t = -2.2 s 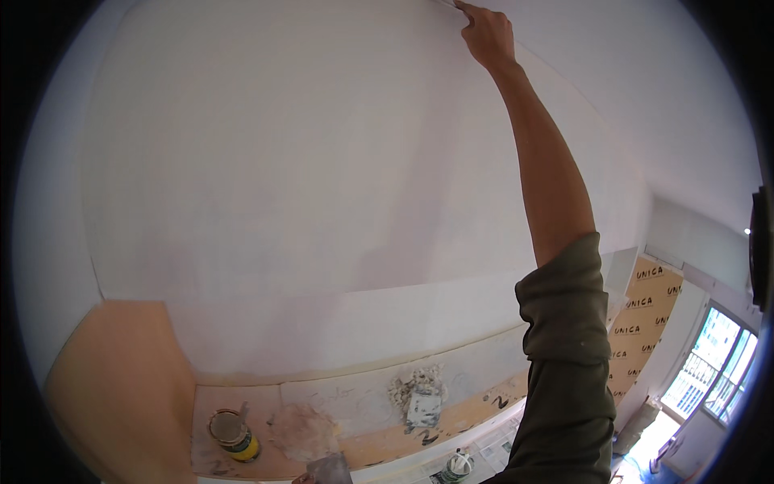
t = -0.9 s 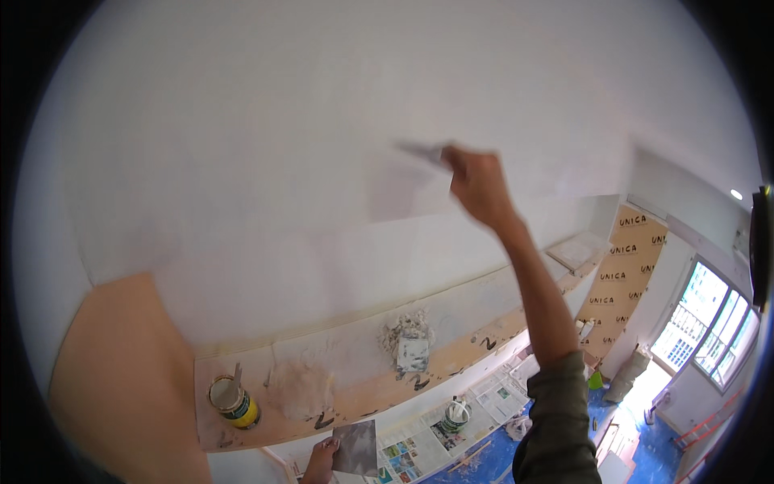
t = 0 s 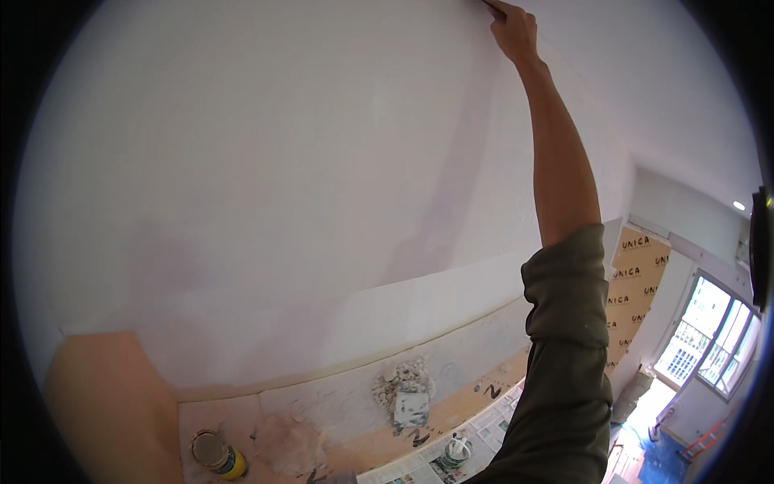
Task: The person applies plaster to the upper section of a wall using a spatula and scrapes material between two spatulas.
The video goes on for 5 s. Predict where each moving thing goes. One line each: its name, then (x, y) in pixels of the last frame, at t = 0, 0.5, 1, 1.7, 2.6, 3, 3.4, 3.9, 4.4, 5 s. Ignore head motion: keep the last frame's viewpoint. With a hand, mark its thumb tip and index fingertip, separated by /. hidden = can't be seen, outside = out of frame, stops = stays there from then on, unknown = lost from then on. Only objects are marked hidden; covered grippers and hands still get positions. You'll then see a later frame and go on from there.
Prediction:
wide metal spatula: (491, 6) (478, 169) (489, 174) (503, 139) (507, 11) (508, 43) (509, 73) (495, 226) (495, 166) (488, 96)
right hand: (500, 10)/outside (500, 193)/(479, 171) (519, 198)/(506, 179) (516, 159)/(515, 149) (525, 21)/(511, 6) (524, 27)/(512, 13) (516, 75)/(505, 55) (519, 235)/(501, 203) outside (523, 119)/(503, 99)

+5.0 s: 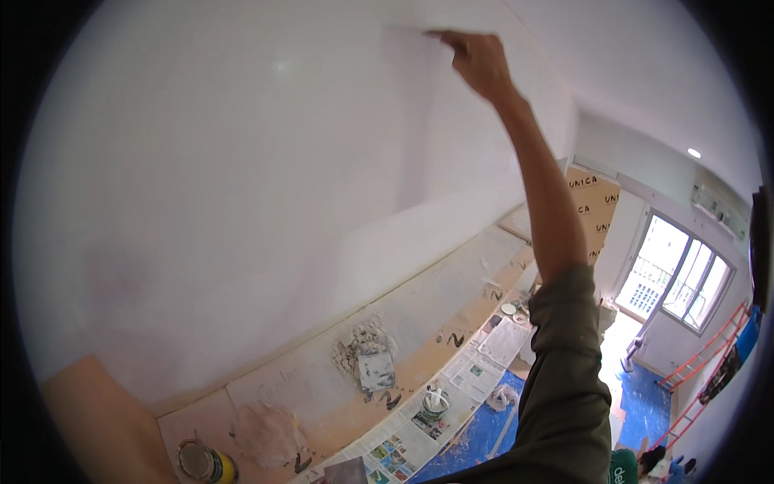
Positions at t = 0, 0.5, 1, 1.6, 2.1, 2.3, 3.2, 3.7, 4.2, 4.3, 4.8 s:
wide metal spatula: (421, 33) outside (356, 55) (318, 266) (347, 168) (352, 123) (328, 60) (401, 119) (393, 165) (419, 74) (399, 169)
plaster-smeared metal spatula: (345, 472) (345, 464) (332, 467) outside outside outside outside outside outside outside outside
left hand: (332, 481)/(333, 476) (332, 476)/(334, 470) (323, 481)/(327, 477) outside outside outside (322, 483)/outside outside outside outside/(338, 481) outside
right hand: (460, 54)/(437, 35) outside outside (349, 259)/(314, 249) (370, 194)/(341, 161) (402, 147)/(371, 115) (381, 84)/(344, 60) (438, 155)/(415, 127) (431, 172)/(411, 149) (448, 106)/(430, 82) (423, 184)/(400, 169)

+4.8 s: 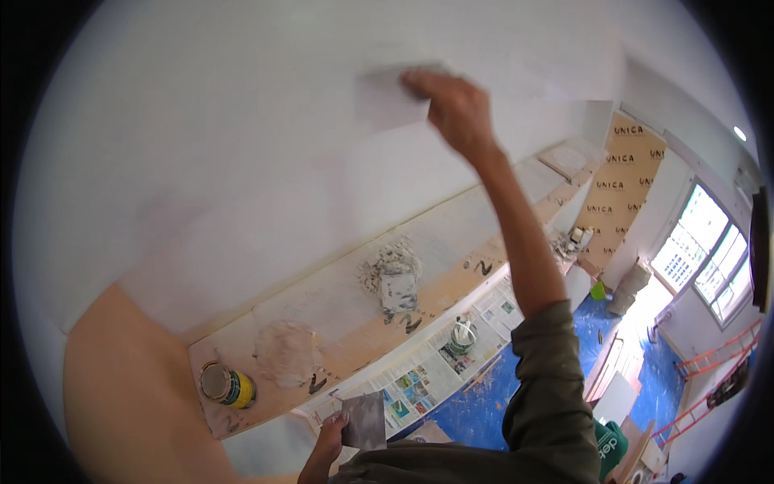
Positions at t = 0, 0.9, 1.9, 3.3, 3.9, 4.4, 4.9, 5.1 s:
wide metal spatula: (409, 80) (394, 90) (477, 55) (481, 72) outside outside (397, 65) (439, 220)
plaster-smeared metal spatula: (364, 421) (365, 420) (360, 428) (337, 402) (333, 392) (328, 383) (331, 390) (326, 385)
left hand: (346, 414)/(354, 413) (348, 413)/(357, 411) (340, 422)/(349, 421) (324, 400)/(335, 393) (321, 389)/(331, 386) (317, 386)/(328, 380) (318, 393)/(330, 382) (313, 383)/(322, 374)
right hand: (436, 95)/(408, 79) (427, 105)/(404, 77) (479, 73)/(476, 66) (495, 83)/(490, 78) outside unknown

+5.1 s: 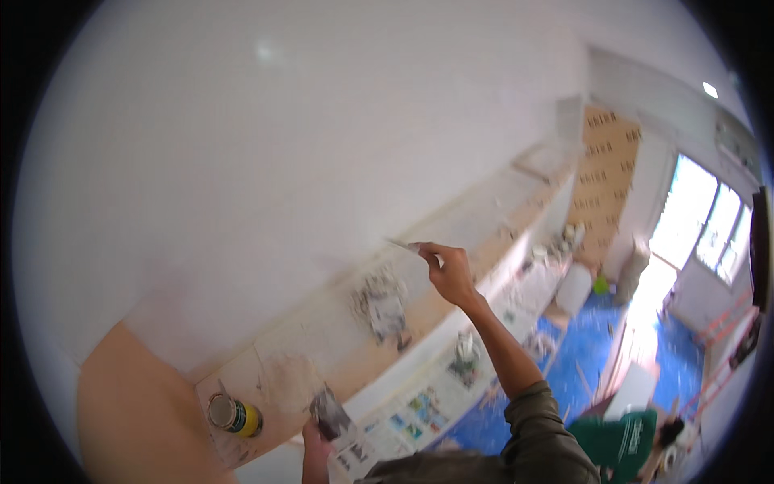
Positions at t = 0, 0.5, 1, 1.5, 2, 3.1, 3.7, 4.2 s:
wide metal spatula: (405, 246) (456, 351) (444, 407) (451, 387) (416, 434) outside outside outside
plaster-smeared metal spatula: (329, 414) (406, 404) (417, 397) (403, 438) (391, 455) (363, 412) (354, 399) hidden
left hand: (316, 413)/(325, 404) (387, 405)/(395, 395) (395, 403)/(407, 398) (392, 411)/(396, 414) (403, 423)/(414, 424) (339, 391)/(344, 387) (332, 383)/(338, 380) (333, 385)/(338, 382)
right hand: (429, 254)/(420, 248) (466, 364)/(463, 354) (438, 420)/(438, 410) (435, 377)/(435, 359) (394, 426)/(403, 416) outside outside outside

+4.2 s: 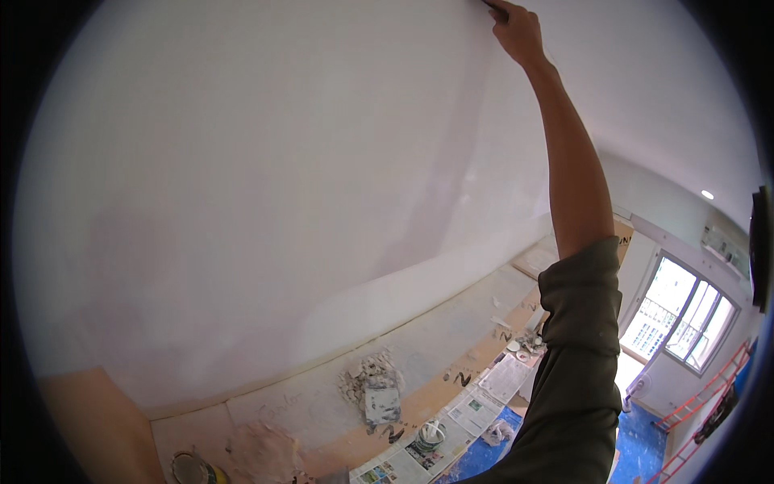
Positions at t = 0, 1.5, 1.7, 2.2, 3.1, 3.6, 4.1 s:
wide metal spatula: (492, 6) hidden outside outside (481, 49) (509, 131) (490, 38)
left hand: (309, 457)/(313, 453) (307, 460)/(311, 456) (308, 460)/(311, 455) (310, 461)/(314, 456) (315, 475)/(317, 469) stops
right hand: (500, 12)/outside outside outside outside (505, 71)/(487, 51) (522, 148)/(513, 131) (513, 59)/(498, 40)

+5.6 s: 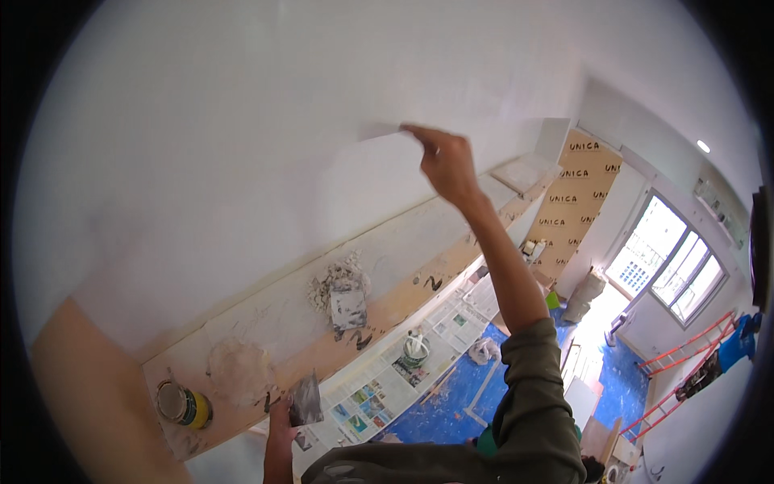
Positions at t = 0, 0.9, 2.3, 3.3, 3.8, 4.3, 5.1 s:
wide metal spatula: (393, 128) (398, 146) (423, 132) (166, 282) (367, 194) (358, 190) (327, 371)
plaster-smeared metal spatula: (304, 401) (312, 423) (298, 447) (308, 445) (297, 451) (293, 450) (305, 453)
left hand: (291, 395)/(293, 387) (294, 418)/(301, 411) (280, 440)/(288, 436) (286, 438)/(294, 433) (275, 449)/(285, 440) (276, 447)/(285, 439) (287, 457)/(291, 446)
right hand: (429, 141)/(411, 125) (396, 172)/(386, 140) (417, 150)/(419, 134) (202, 294)/(186, 269) (377, 189)/(371, 181) (382, 181)/(374, 172) (337, 361)/(327, 350)

